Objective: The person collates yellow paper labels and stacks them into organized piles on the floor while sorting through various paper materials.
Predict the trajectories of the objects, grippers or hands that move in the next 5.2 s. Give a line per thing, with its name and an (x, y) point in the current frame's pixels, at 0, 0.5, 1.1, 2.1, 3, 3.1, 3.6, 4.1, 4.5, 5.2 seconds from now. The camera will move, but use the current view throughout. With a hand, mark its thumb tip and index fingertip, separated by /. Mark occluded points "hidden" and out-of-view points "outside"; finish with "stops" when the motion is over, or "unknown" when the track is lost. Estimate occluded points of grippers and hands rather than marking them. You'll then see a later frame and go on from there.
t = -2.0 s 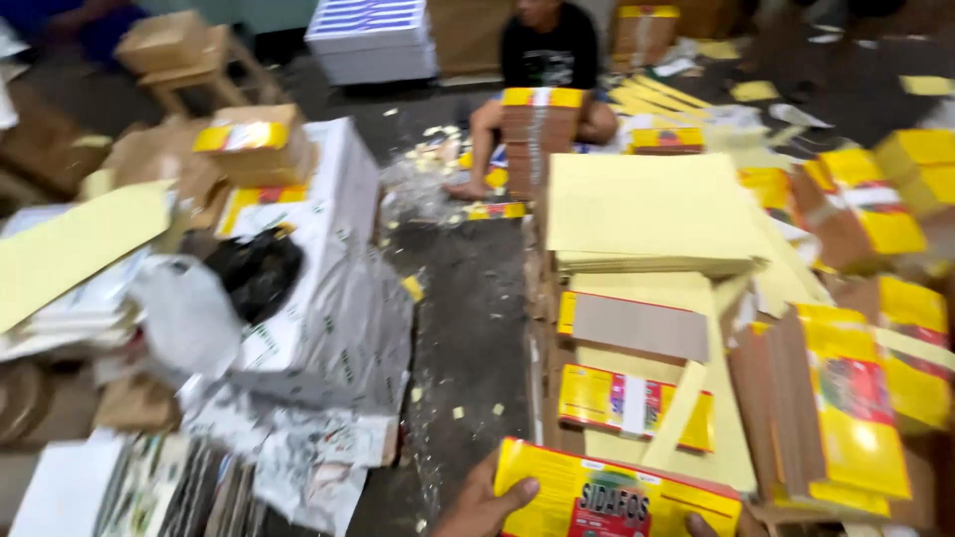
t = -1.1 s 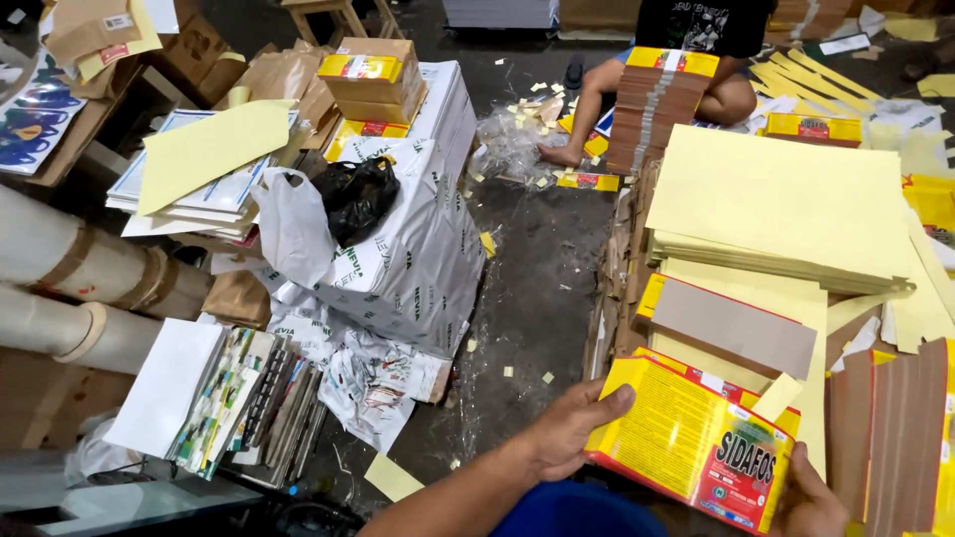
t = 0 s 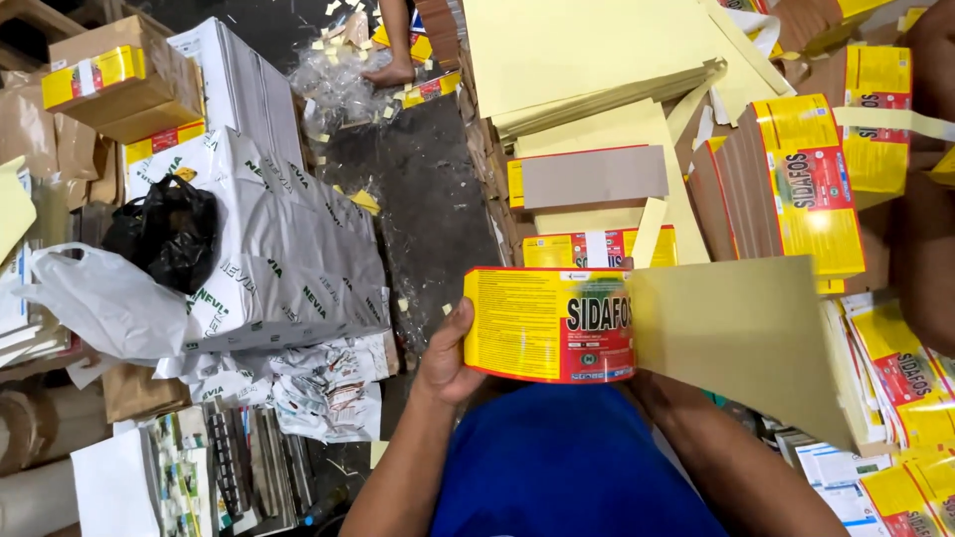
stack of yellow SIDAFOS labels: (564, 324) (570, 332) (573, 345) (572, 342) (568, 347) (568, 351) (571, 353) (564, 347) (565, 347) (566, 356)
left hand: (464, 303)/(499, 293) (472, 306)/(505, 300) (476, 314)/(512, 306) (474, 316)/(510, 310) (481, 335)/(506, 324) (477, 331)/(509, 322) (477, 332)/(503, 323) (470, 330)/(497, 326) (473, 331)/(499, 326) (490, 340)/(511, 321)
right hand: (624, 288)/(586, 284) (628, 291)/(587, 283) (629, 298)/(580, 282) (621, 313)/(587, 294) (633, 298)/(577, 284) (635, 305)/(580, 290) (626, 321)/(585, 303) (631, 356)/(597, 336) (620, 321)/(578, 311) (639, 313)/(581, 292)

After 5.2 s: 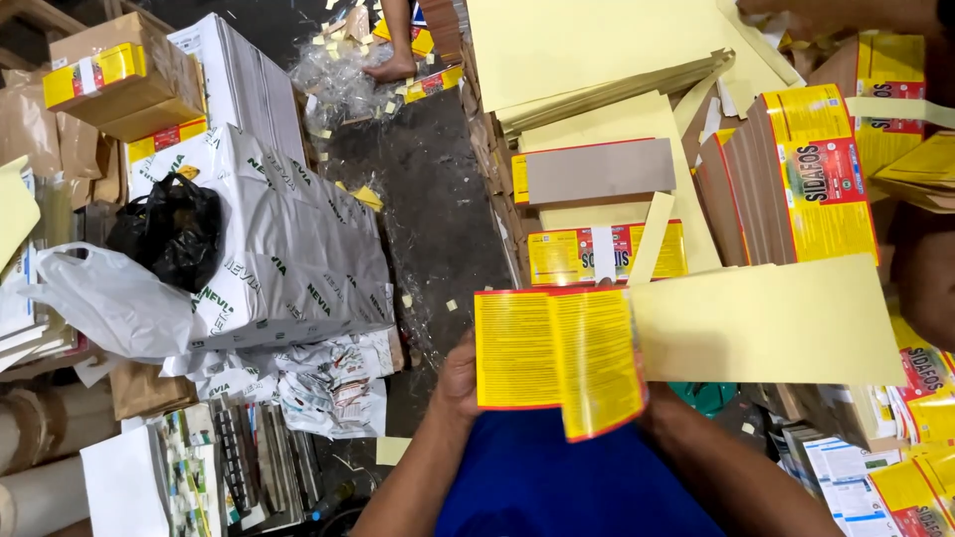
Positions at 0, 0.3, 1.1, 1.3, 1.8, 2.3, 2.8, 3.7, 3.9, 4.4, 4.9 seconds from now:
left hand: (492, 334)/(513, 315) (485, 328)/(509, 315) (484, 328)/(512, 313) (488, 334)/(516, 319) (479, 314)/(516, 308) (486, 327)/(514, 316) (477, 317)/(513, 312) (478, 317)/(515, 315) (478, 318)/(517, 312) (484, 322)/(517, 316) (488, 327)/(517, 315)
right hand: (644, 306)/(585, 284) (647, 314)/(587, 281) (638, 287)/(591, 275) (633, 293)/(591, 279) (619, 313)/(579, 296) (625, 307)/(578, 299) (633, 314)/(575, 297) (617, 329)/(579, 308) (623, 310)/(580, 302) (603, 318)/(568, 302) (602, 318)/(571, 305)

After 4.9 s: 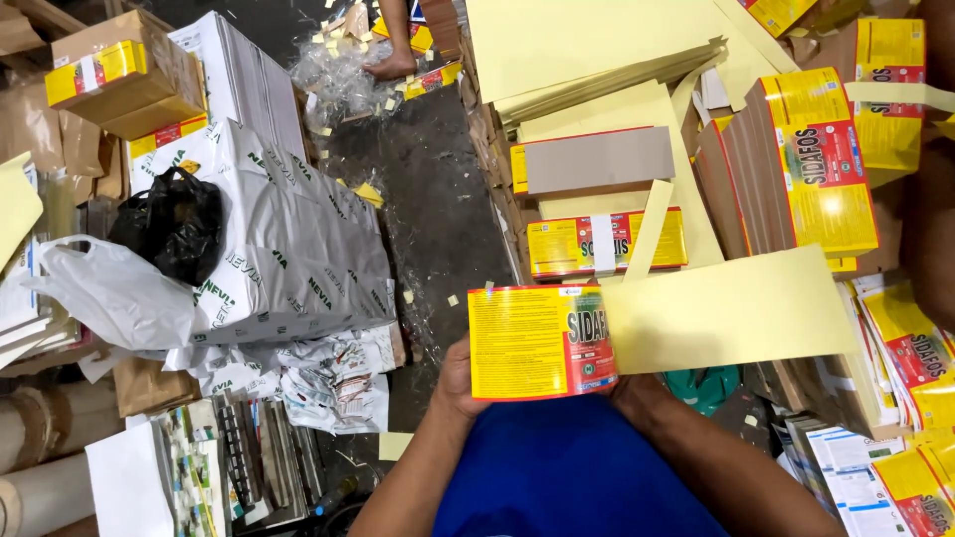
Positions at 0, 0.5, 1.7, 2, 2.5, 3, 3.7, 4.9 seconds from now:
right hand: (600, 315)/(569, 302) (627, 310)/(574, 297) (599, 317)/(570, 302) (610, 312)/(574, 299) (618, 312)/(579, 302) (617, 302)/(571, 297) (611, 312)/(567, 303) (603, 307)/(562, 297)

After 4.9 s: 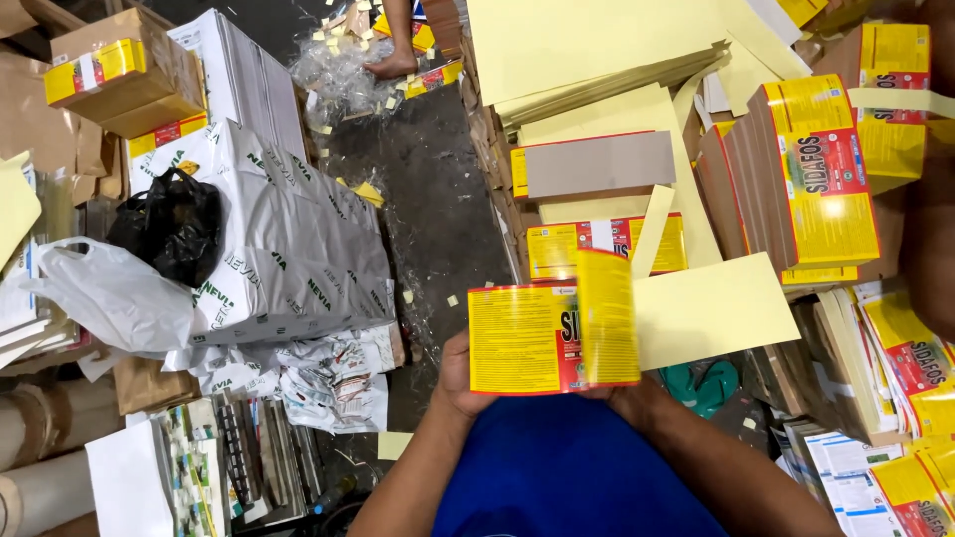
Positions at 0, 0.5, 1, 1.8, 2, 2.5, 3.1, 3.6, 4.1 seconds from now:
left hand: (480, 318)/(514, 309) (474, 304)/(502, 292) (486, 318)/(511, 302) (477, 313)/(511, 308) (474, 306)/(511, 303) (485, 323)/(514, 313) stops
right hand: (603, 308)/(562, 297) (601, 301)/(562, 295) (605, 296)/(552, 296) (587, 321)/(559, 297) (591, 304)/(548, 294) (596, 311)/(558, 302) (598, 298)/(549, 295) stops

